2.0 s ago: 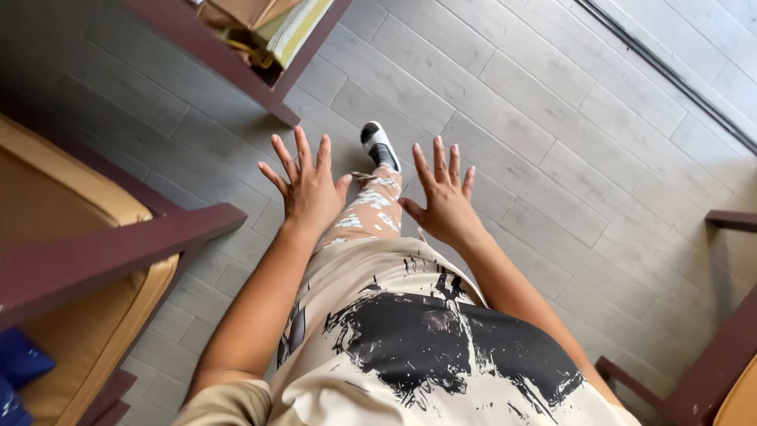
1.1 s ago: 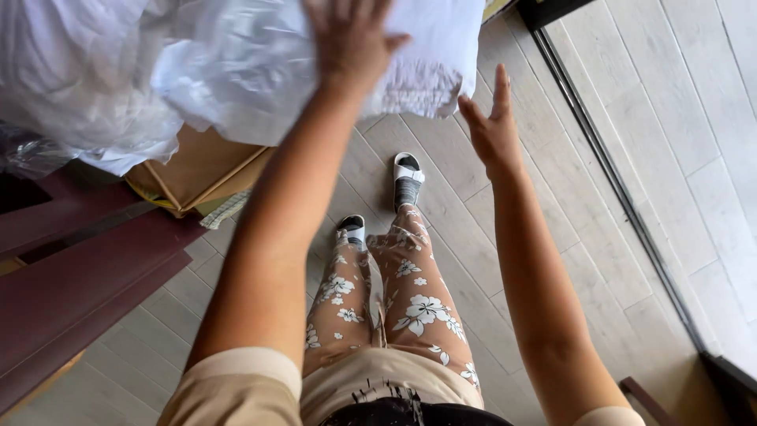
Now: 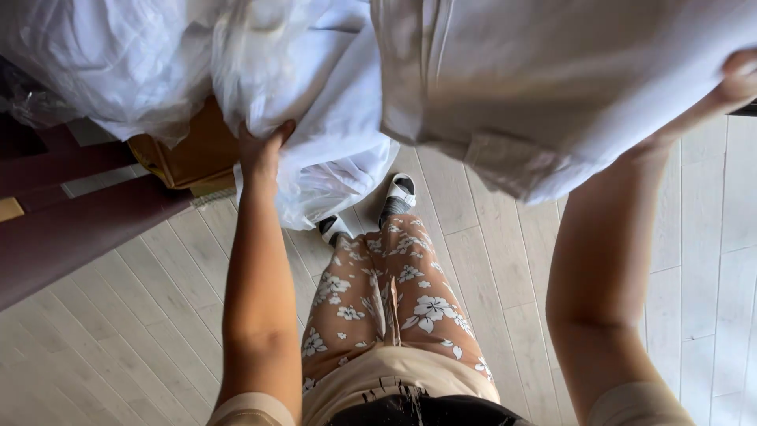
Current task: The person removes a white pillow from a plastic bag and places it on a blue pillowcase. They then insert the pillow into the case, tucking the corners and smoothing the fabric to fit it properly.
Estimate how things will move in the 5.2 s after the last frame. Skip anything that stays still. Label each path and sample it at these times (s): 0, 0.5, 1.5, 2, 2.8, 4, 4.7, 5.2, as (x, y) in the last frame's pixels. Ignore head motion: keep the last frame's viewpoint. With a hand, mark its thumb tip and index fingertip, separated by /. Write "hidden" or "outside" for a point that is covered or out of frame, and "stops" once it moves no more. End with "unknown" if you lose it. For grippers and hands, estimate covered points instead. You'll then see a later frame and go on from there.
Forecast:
clear plastic bag: (284, 118) (281, 134) (244, 143) (263, 147) (204, 139) (280, 133) (316, 113) (323, 125)
folded white linen with seams: (550, 83) (498, 50) (468, 61) (440, 72) (440, 72) (440, 72) hidden hidden
smooth folded white linen: (337, 101) (337, 101) (541, 57) outside outside hidden hidden hidden
wrinkled folded white linen: hidden hidden (335, 124) (344, 129) (316, 134) (448, 70) stops
crumpled white cloth: hidden hidden hidden hidden hidden (335, 119) outside hidden
left hand: (295, 128)/(262, 111) (308, 140)/(285, 121) (289, 85)/(246, 48) (304, 148)/(272, 118) (259, 16)/(256, 35) (312, 133)/(314, 106) (492, 3)/outside (316, 160)/(309, 148)
right hand: (538, 103)/(559, 81) (532, 44)/(591, 0) (717, 68)/outside (375, 115)/(388, 88) (373, 186)/(364, 171) (372, 153)/(370, 149) (380, 126)/(373, 123) (442, 186)/(433, 173)

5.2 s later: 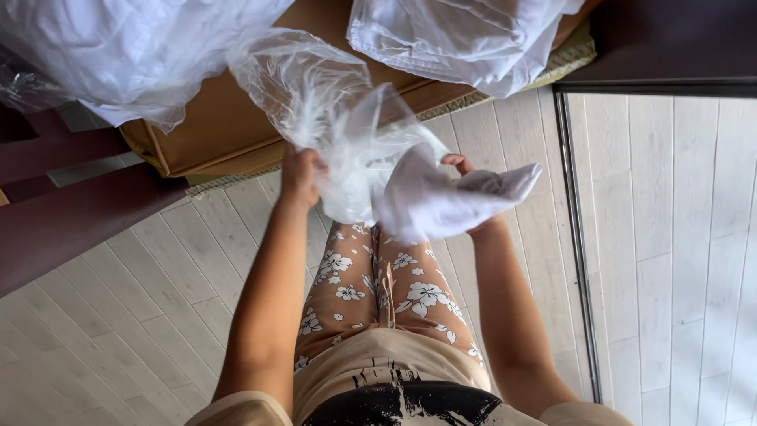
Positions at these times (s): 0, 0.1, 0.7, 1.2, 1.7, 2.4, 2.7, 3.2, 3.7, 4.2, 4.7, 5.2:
white pillowcase: (444, 199) (441, 255) (436, 208) (366, 159) (369, 212) (626, 413) outside (556, 424) (387, 351) (254, 174) (135, 17) (107, 10)
clear plastic bag: (325, 118) (363, 119) (491, 154) (633, 164) (691, 100) (691, 100) hidden hidden hidden hidden hidden hidden
left hand: (318, 155)/(309, 142) (358, 165)/(353, 157) (423, 202)/(426, 189) (347, 160)/(335, 143) (374, 282)/(378, 267) (569, 376)/(538, 342) (629, 378)/(585, 359) (522, 419)/(484, 359) (359, 317)/(340, 295) (271, 169)/(262, 149) (138, 10)/(135, 26) outside
right hand: (450, 180)/(440, 167) (447, 187)/(441, 167) (507, 154)/(499, 150) (684, 174)/(682, 177) (390, 172)/(380, 140) (634, 312)/(548, 307) (697, 337)/(600, 331) (539, 334)/(485, 327) (394, 290)/(371, 282) (376, 31)/outside outside outside

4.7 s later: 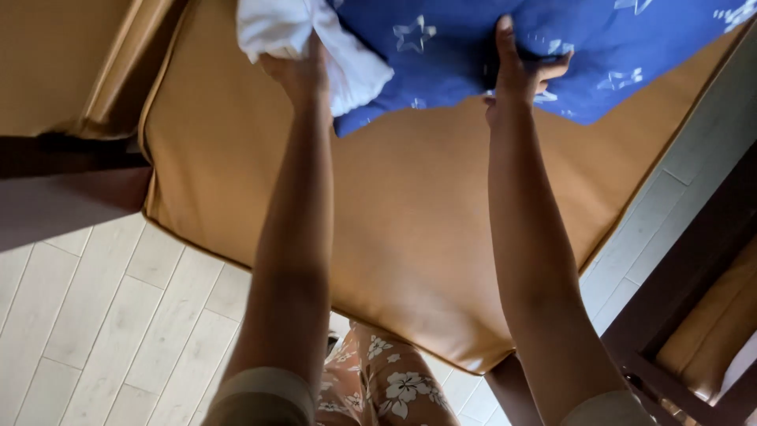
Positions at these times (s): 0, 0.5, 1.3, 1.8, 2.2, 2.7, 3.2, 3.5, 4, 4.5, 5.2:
blue star-patterned pillow: (520, 47) (507, 43) (415, 259) (413, 242) (398, 241) (390, 232) (436, 253) (438, 257) (405, 226) (394, 219) (384, 214)
white pillowcase: (317, 47) (310, 42) (149, 180) (205, 183) stops
left hand: (310, 29)/(285, 27) (312, 5)/outside (137, 169)/(90, 128) (538, 337)/(551, 301) (332, 144)/(337, 113) (313, 126)/(322, 96) (273, 125)/(278, 113) (200, 152)/(219, 133) (485, 304)/(483, 259) (335, 166)/(336, 132) (522, 267)/(532, 241)
right hand: (503, 29)/(570, 60) (663, 59)/(654, 45) (501, 345)/(531, 343) (522, 277)/(552, 269) (517, 272)/(542, 254) (463, 253)/(502, 247) (566, 333)/(579, 324) (577, 413)/(579, 373) (490, 282)/(529, 282) (463, 274)/(503, 273) (506, 243)/(546, 244)

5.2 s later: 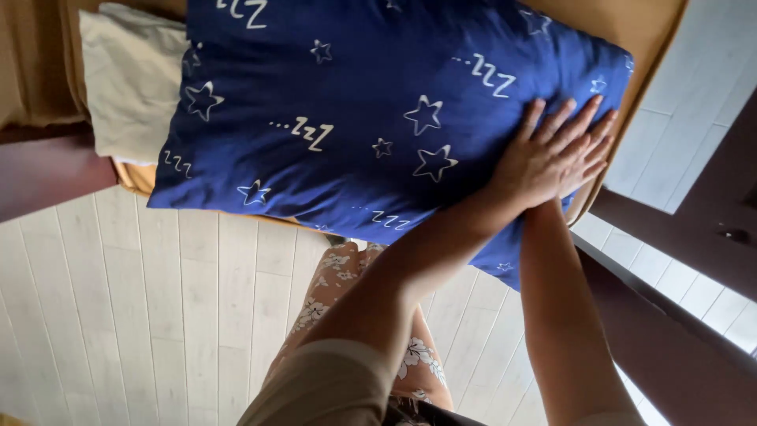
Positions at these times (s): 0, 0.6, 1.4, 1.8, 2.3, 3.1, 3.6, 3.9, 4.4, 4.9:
blue star-patterned pillow: (384, 118) (391, 132) (414, 143) (386, 154) stops
white pillowcase: (132, 83) (132, 83) (178, 88) (342, 144) (422, 191) (465, 227) (443, 142) (421, 119) (440, 126) (424, 122)
left hand: (565, 133)/(571, 96) (358, 54)/(316, 17) (180, 100)/(162, 90) (316, 138)/(314, 122) (371, 143)/(344, 106) (411, 84)/(395, 57) (386, 142)/(372, 106) (549, 131)/(554, 81) (336, 64)/(317, 23) (338, 71)/(315, 29)
right hand: (543, 116)/(594, 100) (544, 109)/(599, 88) (414, 169)/(428, 134) (555, 177)/(504, 131) (508, 195)/(480, 151) (577, 229)/(552, 191) (549, 128)/(551, 116) (525, 106)/(547, 70) (316, 124)/(326, 74) (521, 90)/(567, 65)

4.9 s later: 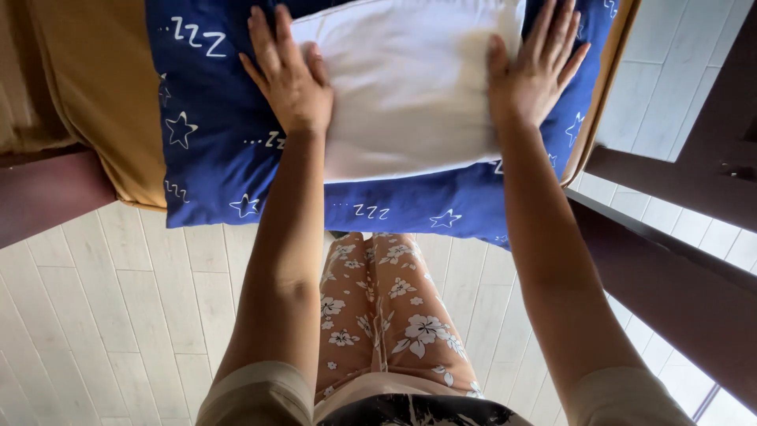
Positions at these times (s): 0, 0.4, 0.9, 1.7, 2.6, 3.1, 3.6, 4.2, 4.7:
white pillowcase: (408, 89) (422, 68) (418, 95) (409, 101) (427, 94) (525, 85) (463, 91) (403, 97) (382, 111)
left hand: (319, 51)/(291, 12) (293, 6)/outside (278, 120)/(301, 125) (322, 63)/(305, 20) (293, 128)/(289, 118) (276, 45)/outside outside (456, 144)/(475, 110) (308, 25)/outside
right hand: (501, 42)/(543, 10) (539, 50)/outside (598, 125)/(563, 111) (466, 91)/(487, 53) (324, 155)/(318, 128) outside outside (490, 89)/(485, 52) (489, 60)/(505, 17)

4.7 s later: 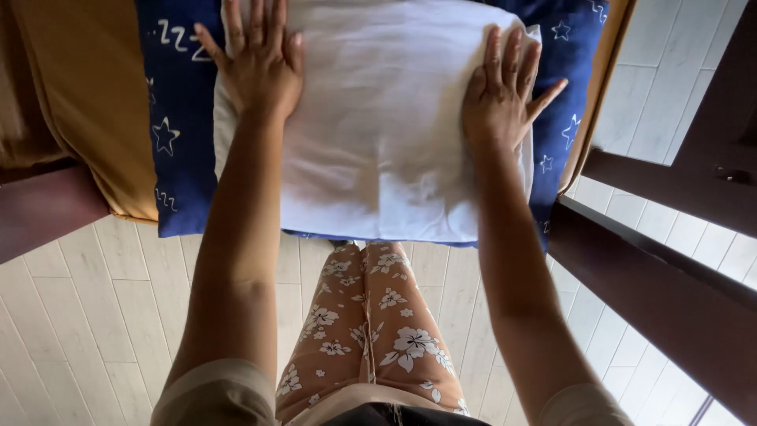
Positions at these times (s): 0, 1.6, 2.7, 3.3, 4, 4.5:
white pillowcase: (378, 118) (396, 125) (439, 11) (376, 134) stops
left hand: (304, 35)/outside (269, 99)/(249, 60) unknown
right hand: (484, 68)/(498, 25) (302, 177)/(306, 133) (748, 104)/(726, 96) (503, 154)/(497, 129) (404, 119)/(421, 82) (498, 57)/(533, 21)

